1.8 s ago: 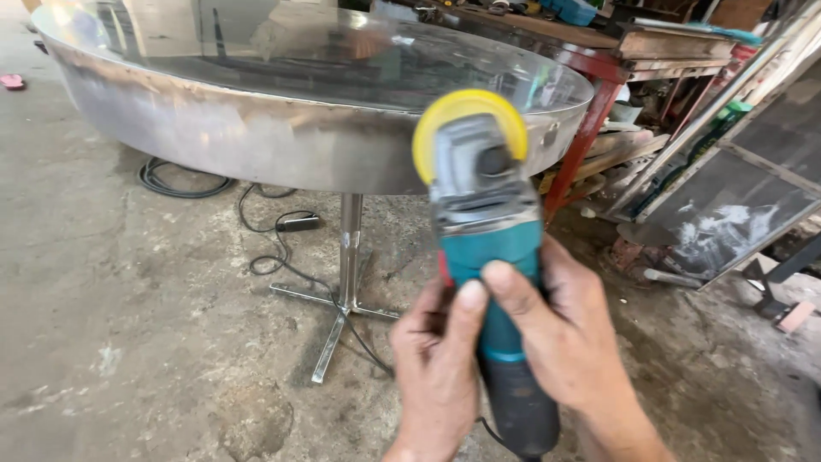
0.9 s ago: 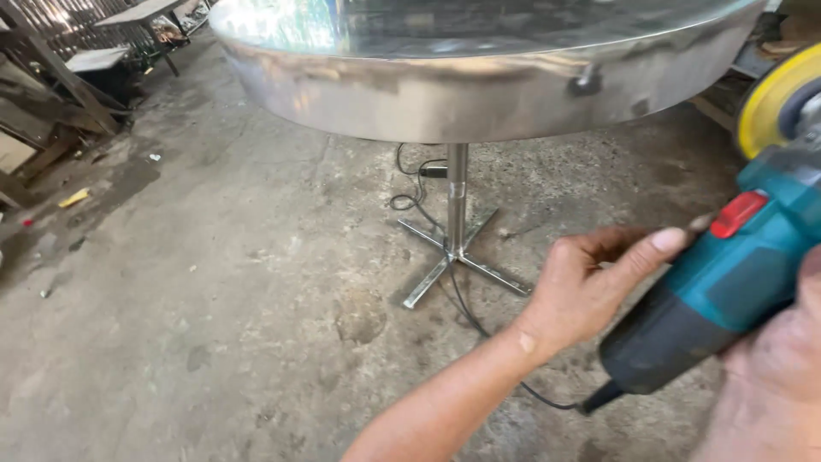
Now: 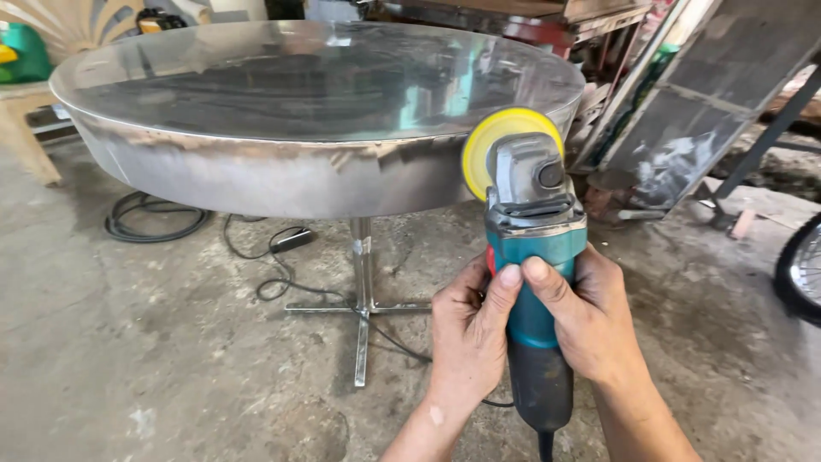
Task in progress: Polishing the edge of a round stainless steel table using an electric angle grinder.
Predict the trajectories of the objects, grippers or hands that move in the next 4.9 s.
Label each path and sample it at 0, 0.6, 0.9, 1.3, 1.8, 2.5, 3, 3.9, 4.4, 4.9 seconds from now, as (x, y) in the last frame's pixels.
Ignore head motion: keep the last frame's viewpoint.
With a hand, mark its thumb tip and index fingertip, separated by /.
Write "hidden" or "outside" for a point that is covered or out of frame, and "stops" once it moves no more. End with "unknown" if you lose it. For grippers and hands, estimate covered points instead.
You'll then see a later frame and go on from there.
teal angle grinder with yellow disc: (535, 257) (541, 257) (531, 257) (549, 251) (534, 260) (509, 268) (533, 266) (500, 275) (549, 260) (602, 226)
left hand: (515, 271)/(524, 250) (512, 270)/(524, 253) (505, 272)/(519, 249) (514, 269)/(529, 254) (501, 279)/(521, 262) (480, 287)/(500, 264) (496, 289)/(516, 270) (466, 300)/(490, 279) (518, 280)/(530, 256) (583, 231)/(584, 216)
right hand: (532, 263)/(526, 245) (529, 267)/(529, 245) (521, 270)/(524, 248) (535, 263)/(533, 247) (521, 271)/(526, 254) (499, 283)/(507, 258) (527, 274)/(527, 260) (479, 298)/(491, 269) (536, 278)/(536, 259) (611, 224)/(595, 217)

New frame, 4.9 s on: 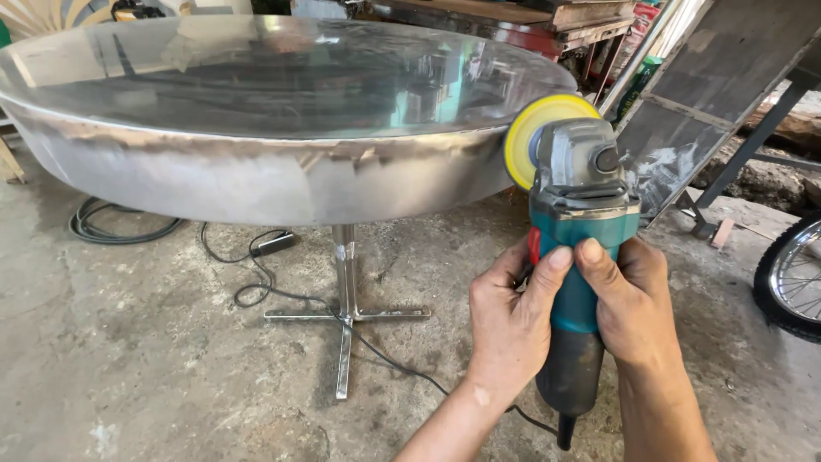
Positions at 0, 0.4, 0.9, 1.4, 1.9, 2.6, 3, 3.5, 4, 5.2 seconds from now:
teal angle grinder with yellow disc: (580, 246) (481, 285) (389, 314) (477, 262) (348, 324) outside (422, 323) (384, 307) (389, 305) (351, 301)
left hand: (562, 253)/(562, 236) (449, 307)/(466, 278) (346, 346)/(368, 300) (467, 307)/(439, 258) (291, 396)/(324, 306) outside/(325, 421) (381, 332)/(421, 319) (350, 324)/(391, 316) (349, 320)/(393, 308) (310, 317)/(367, 310)
right hand: (589, 245)/(573, 235) (463, 306)/(474, 275) (355, 352)/(380, 294) (557, 293)/(525, 260) (340, 349)/(374, 279) outside/(388, 435) (429, 325)/(451, 300) (364, 316)/(403, 294) (368, 312)/(411, 292) (317, 309)/(387, 284)

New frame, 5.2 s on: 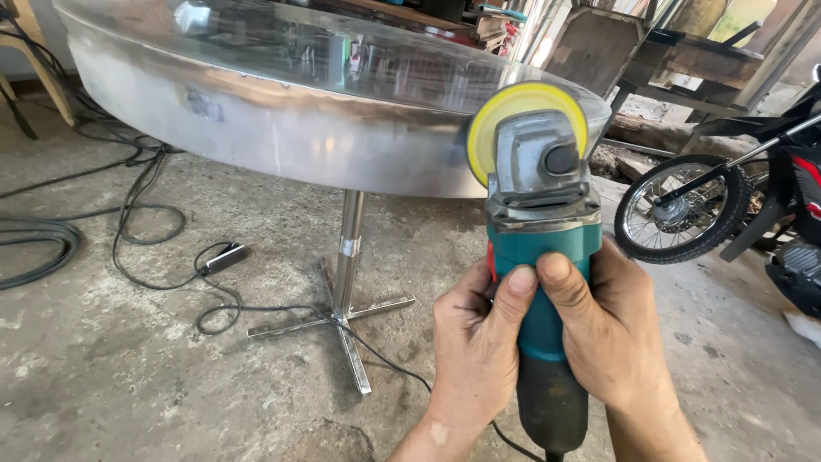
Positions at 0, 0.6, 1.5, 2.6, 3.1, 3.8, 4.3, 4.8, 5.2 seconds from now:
teal angle grinder with yellow disc: (544, 257) (544, 258) (545, 261) (579, 256) (544, 257) (539, 252) (538, 253) (490, 255) (570, 259)
left hand: (529, 274)/(541, 265) (521, 276)/(536, 265) (524, 282)/(538, 270) (561, 273)/(571, 260) (522, 279)/(540, 272) (512, 271)/(532, 254) (513, 274)/(537, 263) (462, 278)/(496, 261) (550, 277)/(561, 272)
right hand: (554, 262)/(539, 242) (553, 265)/(541, 248) (551, 272)/(537, 251) (596, 259)/(572, 251) (554, 262)/(544, 245) (547, 257)/(542, 249) (546, 254)/(544, 243) (488, 260)/(499, 248) (588, 260)/(570, 248)

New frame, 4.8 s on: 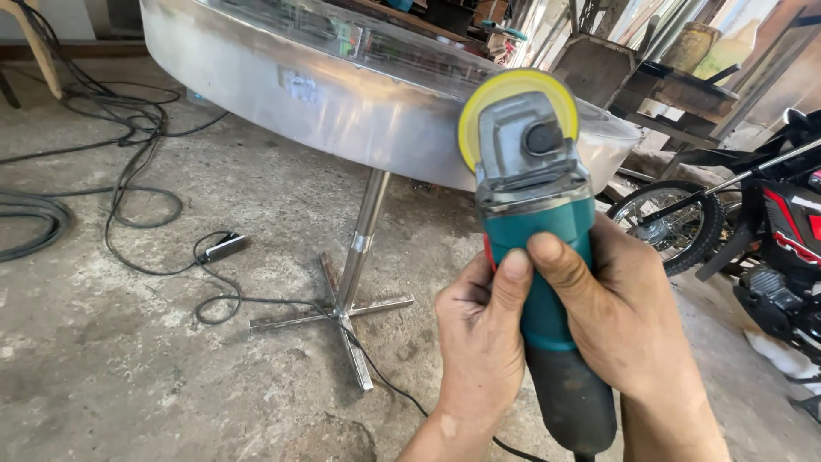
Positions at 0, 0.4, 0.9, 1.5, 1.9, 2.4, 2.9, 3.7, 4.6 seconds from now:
teal angle grinder with yellow disc: (541, 241) (607, 250) (634, 243) (577, 247) (551, 249) (554, 254) (575, 254) (426, 261) (424, 254)
left hand: (522, 259)/(543, 247) (597, 263)/(597, 262) (640, 253)/(612, 243) (576, 254)/(565, 243) (553, 247)/(550, 236) (551, 264)/(545, 243) (569, 260)/(562, 244) (396, 278)/(427, 261) (389, 267)/(429, 253)
right hand: (546, 243)/(541, 238) (625, 251)/(599, 243) (663, 261)/(622, 238) (607, 242)/(565, 235) (581, 242)/(544, 240) (582, 257)/(547, 245) (606, 251)/(569, 245) (402, 261)/(433, 250) (387, 245)/(430, 237)

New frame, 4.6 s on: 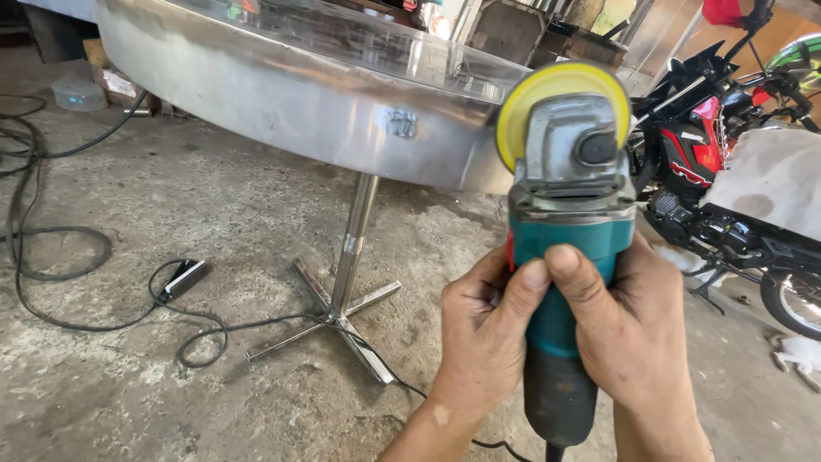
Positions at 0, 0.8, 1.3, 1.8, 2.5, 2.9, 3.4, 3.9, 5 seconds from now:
teal angle grinder with yellow disc: (568, 249) (583, 237) (573, 241) (578, 237) (578, 246) (498, 225) (573, 245) (648, 244) (802, 426)
round stainless steel tabletop: (353, 67) (353, 67) (353, 67) (363, 61) (366, 55) (370, 59) (368, 62) (338, 69) (349, 151)
left hand: (540, 269)/(548, 245) (557, 256)/(565, 241) (553, 259)/(561, 242) (354, 140)/(367, 151) (363, 137)/(381, 154) (360, 141)/(382, 150) (356, 148)/(376, 155) (344, 173)/(348, 193) (304, 268)/(334, 276)
right hand: (558, 249)/(556, 230) (582, 237)/(571, 230) (579, 239)/(567, 228) (581, 230)/(555, 217) (580, 238)/(556, 225) (490, 216)/(485, 216) (578, 241)/(553, 227) (696, 225)/(630, 221) outside

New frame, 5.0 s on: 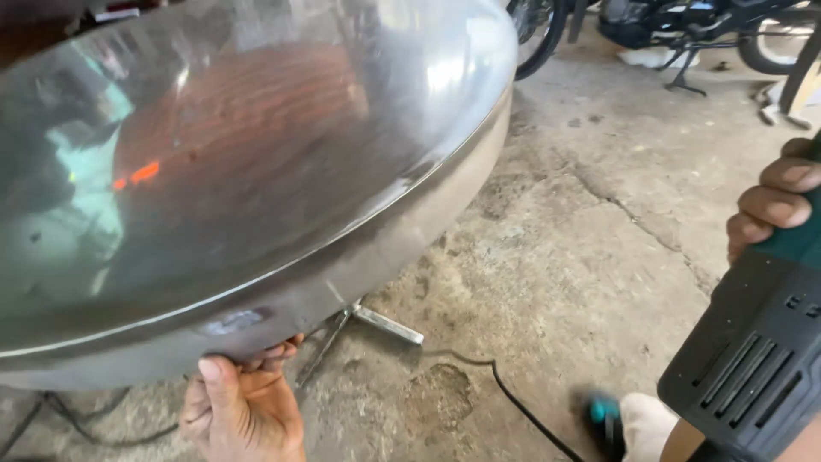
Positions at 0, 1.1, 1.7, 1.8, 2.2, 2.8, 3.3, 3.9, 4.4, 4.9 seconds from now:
teal angle grinder with yellow disc: (789, 263) (587, 220) (450, 285) (420, 304) (271, 383) (328, 371) (342, 364) (123, 369) (185, 411) (160, 450)
round stainless steel tabletop: (218, 160) (193, 107) (170, 79) (174, 76) (201, 76) (240, 50) stops
left hand: (207, 373)/(250, 355) (49, 366)/(74, 313) (21, 299)/(67, 297) (12, 290)/(56, 297) (56, 274)/(79, 289) (265, 403)/(291, 331) (268, 456)/(294, 356) (42, 396)/(156, 353) (92, 445)/(170, 379) outside/(167, 417)
right hand: outside (586, 222)/(550, 172) (398, 295)/(411, 244) (362, 312)/(380, 263) (220, 381)/(241, 345) (280, 380)/(303, 327) (382, 364)/(377, 307) (72, 381)/(176, 321) (198, 432)/(253, 368) outside/(216, 407)

